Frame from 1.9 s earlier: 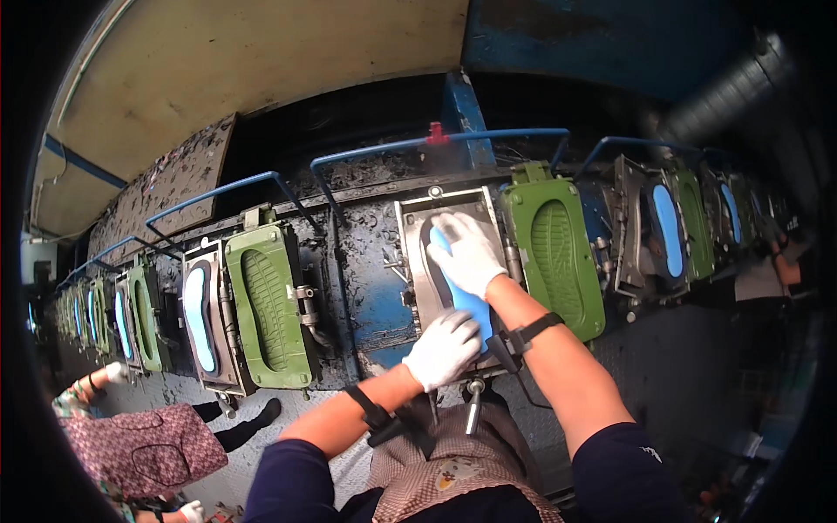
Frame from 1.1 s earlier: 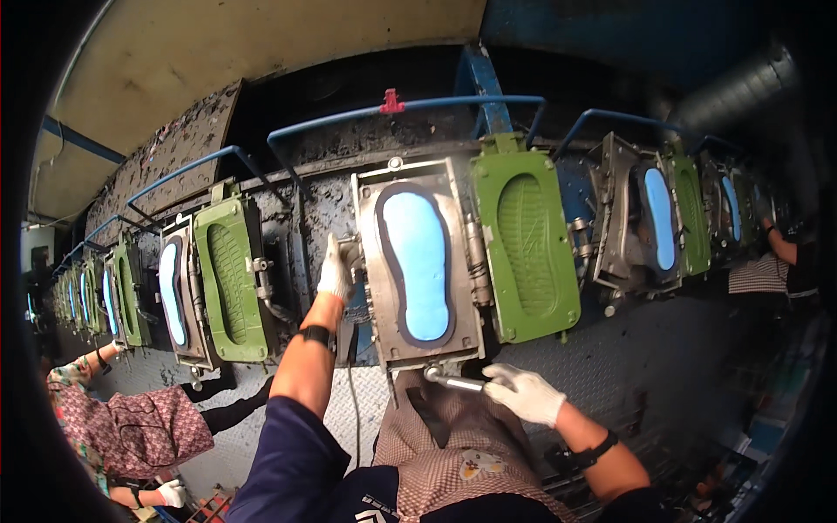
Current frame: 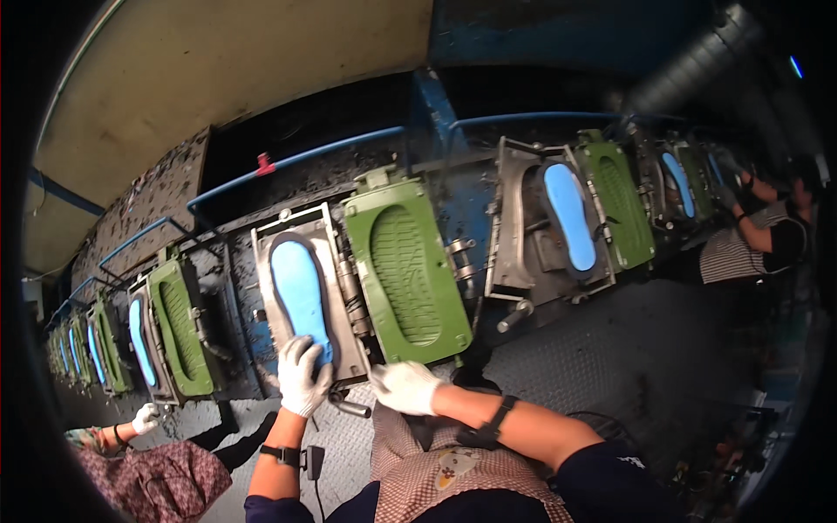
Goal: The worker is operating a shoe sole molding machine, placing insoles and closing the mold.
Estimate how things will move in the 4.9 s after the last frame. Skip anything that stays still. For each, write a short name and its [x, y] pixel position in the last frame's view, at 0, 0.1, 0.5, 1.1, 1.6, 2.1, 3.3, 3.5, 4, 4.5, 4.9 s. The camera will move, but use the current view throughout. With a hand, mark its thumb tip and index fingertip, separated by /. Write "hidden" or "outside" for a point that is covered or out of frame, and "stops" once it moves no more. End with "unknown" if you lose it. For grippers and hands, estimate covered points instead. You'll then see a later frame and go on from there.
hinged metal mold frame with lever: [519, 229] [519, 229] [528, 220] [558, 228] [571, 218] [571, 218] [554, 225] [566, 221] stops
left hand: [325, 366]/[318, 348] [334, 363]/[325, 344] [529, 301]/[526, 278] [563, 292]/[515, 271] [579, 279]/[573, 257] [582, 280]/[583, 261] [452, 214]/[456, 220] [493, 263]/[495, 285] [560, 181]/[557, 172] [557, 181]/[556, 173] [559, 175]/[554, 167]
right hand: [378, 386]/[386, 381] [474, 407]/[464, 395] [542, 209]/[538, 188] [575, 184]/[562, 157] [586, 275]/[578, 257] [547, 188]/[550, 174] [601, 293]/[595, 300] [594, 203]/[585, 208] [555, 176]/[551, 179] [563, 191]/[556, 191] [570, 190]/[566, 189]

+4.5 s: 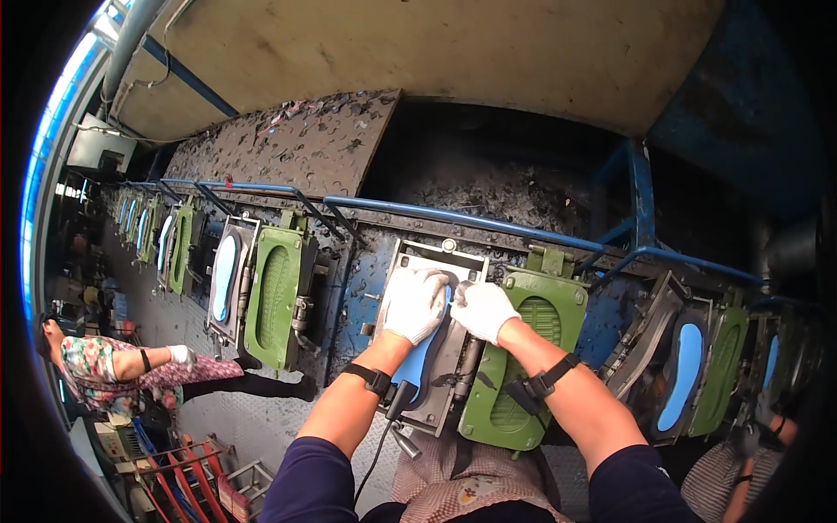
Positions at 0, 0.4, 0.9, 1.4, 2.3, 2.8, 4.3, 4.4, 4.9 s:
hinged metal mold frame with lever: [645, 340] [645, 340] [645, 340] [645, 340] [645, 340] [645, 340] [663, 364] stops
left hand: [440, 287]/[444, 278] [448, 281]/[450, 269] [416, 399]/[427, 381] [410, 385]/[417, 370] [420, 391]/[411, 358] [422, 394]/[417, 365] [645, 419]/[625, 385] [643, 419]/[634, 385] [660, 415]/[666, 404]
right hand: [452, 302]/[459, 298] [456, 306]/[465, 303] [502, 503]/[517, 494] [584, 450]/[587, 439] [425, 373]/[435, 368] [430, 385]/[442, 381] [670, 360]/[681, 332] [670, 364]/[679, 337] [668, 421]/[671, 409]

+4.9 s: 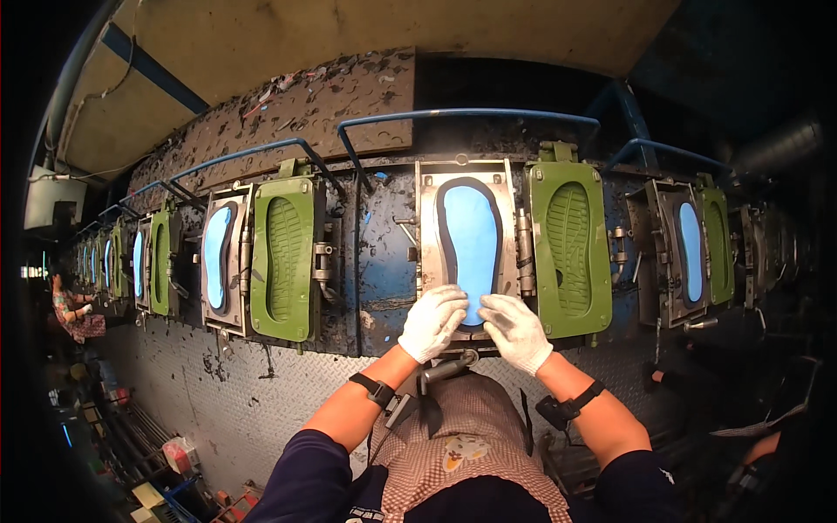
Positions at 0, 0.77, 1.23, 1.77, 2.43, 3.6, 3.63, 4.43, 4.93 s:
hinged metal mold frame with lever: [468, 248] [468, 248] [468, 248] [472, 256] [427, 261] [500, 257] stops
left hand: [464, 315]/[466, 300] [469, 329]/[474, 310] [468, 343]/[490, 308] [404, 219]/[401, 204] [376, 267]/[391, 266] [682, 304]/[691, 282] [682, 304]/[691, 282] [688, 216]/[681, 204] [688, 215]/[679, 200]
right hand: [488, 325]/[485, 309] [440, 212]/[449, 195] [476, 380]/[470, 393] [492, 371]/[500, 364] [596, 362]/[590, 363] [681, 339]/[679, 332] [683, 336]/[680, 328] [712, 291]/[706, 282] [709, 327]/[703, 324]

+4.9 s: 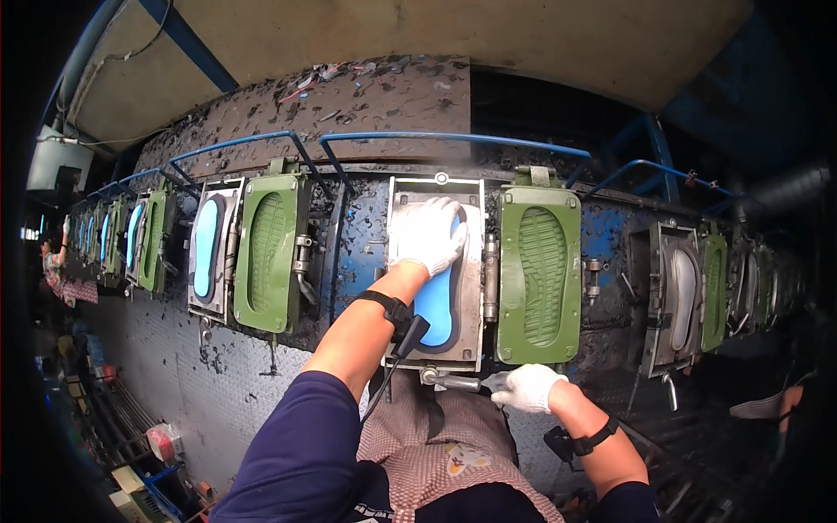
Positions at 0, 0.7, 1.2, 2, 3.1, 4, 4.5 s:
left hand: [461, 226]/[455, 206] [382, 298]/[372, 274] [391, 297]/[386, 275] [432, 308]/[433, 285] [500, 250]/[493, 227] [647, 402]/[654, 387] [664, 381]/[669, 369]
right hand: [490, 393]/[494, 385] [459, 317]/[465, 312] [457, 320]/[463, 320] [448, 331]/[452, 326] [565, 464]/[559, 467] [576, 507]/[569, 507] [577, 492]/[573, 490]

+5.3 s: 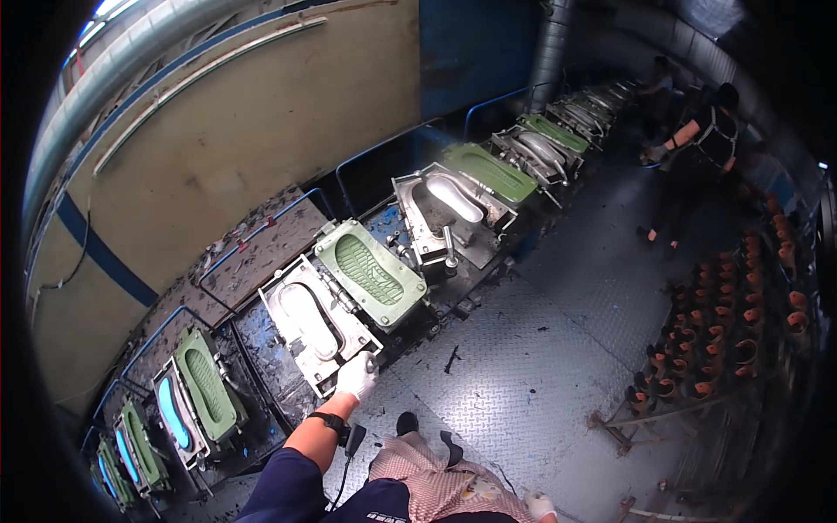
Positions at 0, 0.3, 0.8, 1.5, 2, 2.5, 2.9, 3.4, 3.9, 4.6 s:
left hand: [374, 366]/[372, 360] [376, 367]/[368, 365] [377, 357]/[372, 355] [473, 396]/[466, 386] [482, 402]/[476, 398] [515, 389]/[509, 393] [510, 369]/[504, 371] [538, 303]/[528, 305] [547, 285]/[536, 291] [588, 237]/[582, 239]
right hand: [529, 491]/[522, 495] [552, 486]/[548, 489] [576, 471]/[573, 473] [583, 478]/[580, 486] [580, 500]/[582, 500] [619, 430]/[614, 434] [609, 423]/[606, 429] [624, 357]/[620, 363] [627, 331]/[625, 339] [661, 291]/[660, 297]

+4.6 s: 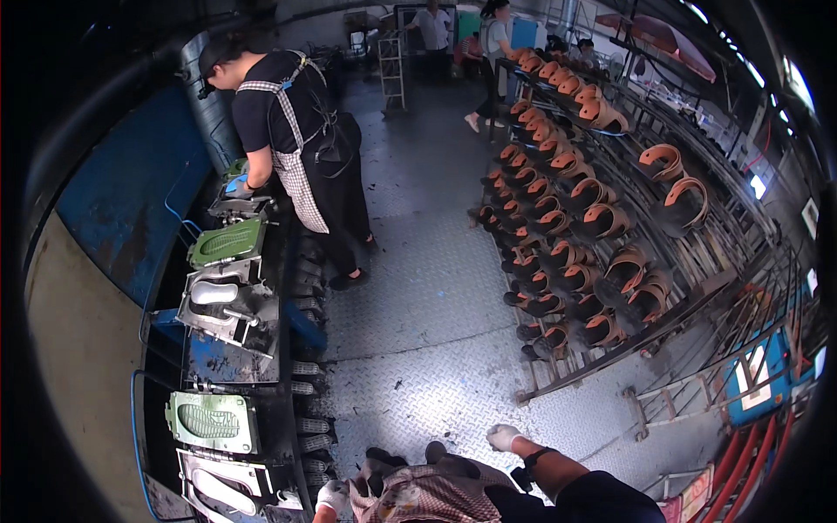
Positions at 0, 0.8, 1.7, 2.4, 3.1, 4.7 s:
left hand: [349, 484]/[346, 485] [303, 373]/[303, 369] [268, 227]/[256, 227] [267, 214]/[258, 237] [272, 196]/[251, 198] [274, 193]/[267, 184]
right hand: [485, 439]/[489, 442] [432, 372]/[439, 372] [256, 207]/[257, 201] [235, 207]/[236, 208] [258, 192]/[250, 194] [303, 192]/[306, 195]

